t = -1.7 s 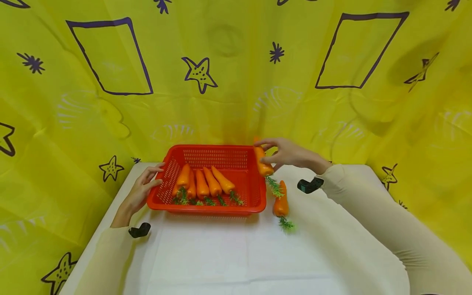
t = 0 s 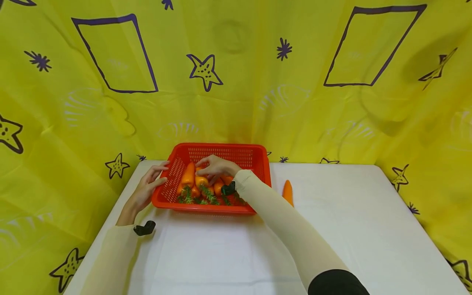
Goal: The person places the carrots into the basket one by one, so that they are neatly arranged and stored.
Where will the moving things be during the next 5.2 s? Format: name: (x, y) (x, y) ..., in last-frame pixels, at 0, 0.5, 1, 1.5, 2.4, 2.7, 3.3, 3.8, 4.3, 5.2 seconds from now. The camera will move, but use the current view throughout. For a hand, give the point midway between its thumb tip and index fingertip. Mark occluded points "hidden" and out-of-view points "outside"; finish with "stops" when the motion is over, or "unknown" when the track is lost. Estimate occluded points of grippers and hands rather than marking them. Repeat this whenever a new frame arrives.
orange toy carrot with green leaves: (288, 195) (288, 195) (288, 195) (288, 195) (288, 195) (288, 195) (288, 195) (292, 202) (291, 202) (300, 208)
right hand: (198, 171) (197, 171) (203, 168) (226, 158) (280, 160) (285, 165) (289, 186) (286, 193) (286, 194) (290, 194)

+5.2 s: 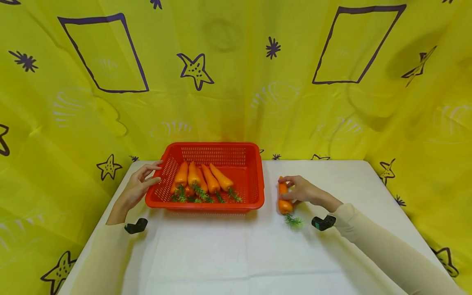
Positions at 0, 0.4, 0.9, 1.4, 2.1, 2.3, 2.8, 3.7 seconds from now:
orange toy carrot with green leaves: (285, 199) (289, 189) (290, 170) (263, 159) (221, 164) (213, 169) (207, 174) (205, 175)
right hand: (283, 190) (287, 182) (288, 162) (260, 150) (217, 157) (210, 161) (204, 166) (200, 169)

